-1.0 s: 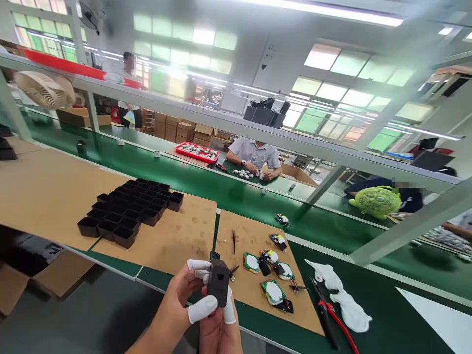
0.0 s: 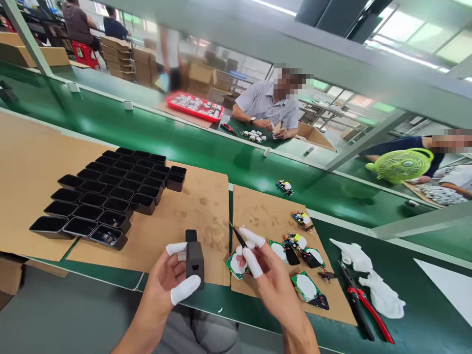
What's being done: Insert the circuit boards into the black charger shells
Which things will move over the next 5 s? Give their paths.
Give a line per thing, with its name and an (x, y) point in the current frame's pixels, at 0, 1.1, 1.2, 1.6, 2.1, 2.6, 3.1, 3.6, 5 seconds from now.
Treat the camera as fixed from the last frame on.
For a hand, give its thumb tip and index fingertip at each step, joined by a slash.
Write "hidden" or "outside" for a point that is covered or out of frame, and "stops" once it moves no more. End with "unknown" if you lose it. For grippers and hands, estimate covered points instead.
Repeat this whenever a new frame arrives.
black charger shell with circuit board: (195, 264) (204, 261) (204, 261) (205, 263) (205, 266) (204, 266) (205, 266) (204, 263) (234, 219)
black tweezers: (240, 239) (242, 290) (242, 289) (240, 290) (233, 294) (232, 296) (233, 295) (257, 291) (255, 233)
left hand: (197, 275)/(188, 248) (210, 272)/(197, 248) (209, 272)/(197, 248) (209, 273)/(197, 250) (208, 275)/(197, 253) (206, 273)/(193, 255) (204, 272)/(193, 253) (208, 272)/(199, 252) (236, 235)/(232, 205)
right hand: (246, 248)/(237, 236) (236, 281)/(225, 272) (236, 279)/(225, 270) (234, 278)/(227, 285) (232, 282)/(223, 297) (224, 279)/(213, 284) (226, 280)/(220, 297) (241, 282)/(230, 266) (230, 229)/(234, 205)

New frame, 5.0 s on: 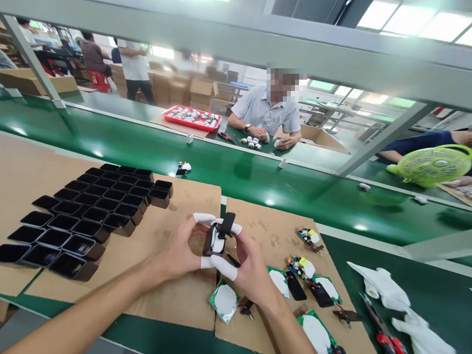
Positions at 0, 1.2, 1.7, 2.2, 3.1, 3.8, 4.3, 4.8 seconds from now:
black charger shell with circuit board: (215, 241) (214, 234) (222, 239) (231, 243) (209, 244) (208, 241) (205, 241) (203, 242)
left hand: (219, 261)/(215, 223) (219, 243)/(209, 238) unknown
right hand: (208, 254)/(216, 223) (221, 245)/(219, 228) (227, 195)/(232, 185) unknown

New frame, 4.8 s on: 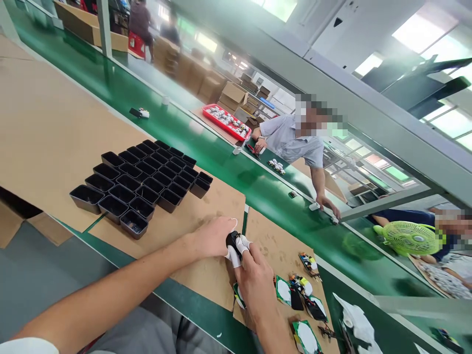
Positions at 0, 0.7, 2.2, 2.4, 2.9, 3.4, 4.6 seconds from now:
black charger shell with circuit board: (233, 241) (230, 239) (225, 237) (209, 249) (211, 252) (210, 260) (314, 214)
left hand: (224, 248)/(229, 238) (240, 229)/(235, 229) (224, 196)/(221, 206) (221, 192)/(219, 202) (226, 190)/(222, 204) (234, 194)/(232, 204) (343, 217)/(320, 196)
right hand: (238, 251)/(232, 253) (236, 241)/(234, 245) (228, 246)/(223, 247) (213, 260)/(206, 256) (214, 260)/(210, 253) (214, 275)/(207, 262) (341, 202)/(308, 203)

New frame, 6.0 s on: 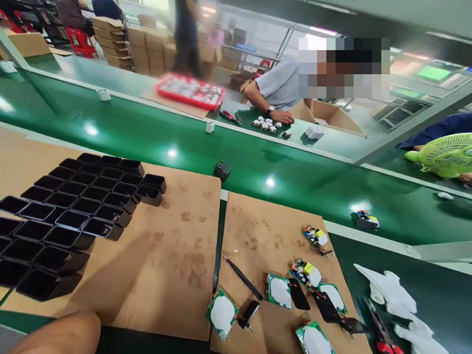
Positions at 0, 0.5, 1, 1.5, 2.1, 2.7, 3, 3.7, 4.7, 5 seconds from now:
black charger shell: (150, 195) (150, 195) (151, 202) (205, 245) (223, 244) (216, 242) (216, 241) (218, 247) (231, 279) (234, 293)
green circuit board with black cover: (280, 290) (280, 290) (280, 290) (266, 283) (266, 238) (252, 260) (253, 260) (253, 258) (278, 309) (268, 322)

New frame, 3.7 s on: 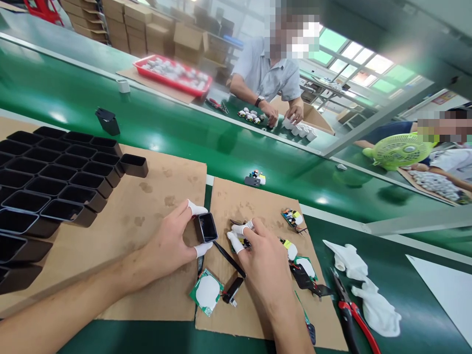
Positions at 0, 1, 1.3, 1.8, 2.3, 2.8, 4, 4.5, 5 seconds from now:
black charger shell: (206, 228) (218, 255) (220, 268) (213, 275) (212, 272) (212, 264) (216, 254) (215, 239) (215, 255)
green circuit board with black cover: (240, 237) (266, 273) (258, 285) (239, 280) (231, 276) (223, 267) (225, 262) (242, 271) (265, 283)
left hand: (207, 236)/(207, 219) (217, 273)/(224, 232) (221, 283)/(230, 243) (221, 285)/(240, 248) (217, 286)/(236, 244) (217, 280)/(230, 240) (223, 285)/(223, 242) (220, 277)/(223, 234) (220, 291)/(223, 238)
right hand: (248, 243)/(240, 247) (261, 298)/(268, 247) (249, 333)/(261, 254) (223, 315)/(242, 251) (229, 295)/(234, 256) (216, 291)/(225, 240) (216, 283)/(226, 238) unknown

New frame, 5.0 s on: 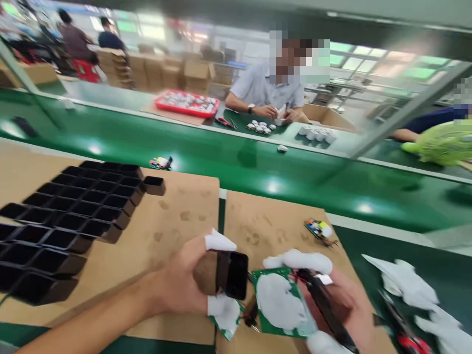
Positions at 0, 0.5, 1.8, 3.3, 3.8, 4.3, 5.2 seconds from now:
black charger shell: (232, 274) (232, 289) (229, 287) (228, 286) (229, 286) (230, 286) (230, 281)
green circuit board with black cover: (282, 302) (257, 297) (245, 288) (245, 288) (243, 288) (241, 289) (237, 284)
left hand: (237, 311)/(235, 252) (236, 313)/(248, 262) (232, 305)/(245, 262) (232, 306)/(247, 262) (230, 302)/(246, 262) (234, 305)/(248, 265) (232, 304)/(238, 264)
right hand: (319, 352)/(290, 263) (255, 348)/(262, 269) (235, 318)/(251, 268) (236, 310)/(255, 272) (234, 315)/(245, 264) (237, 306)/(240, 264) (225, 309)/(230, 262)

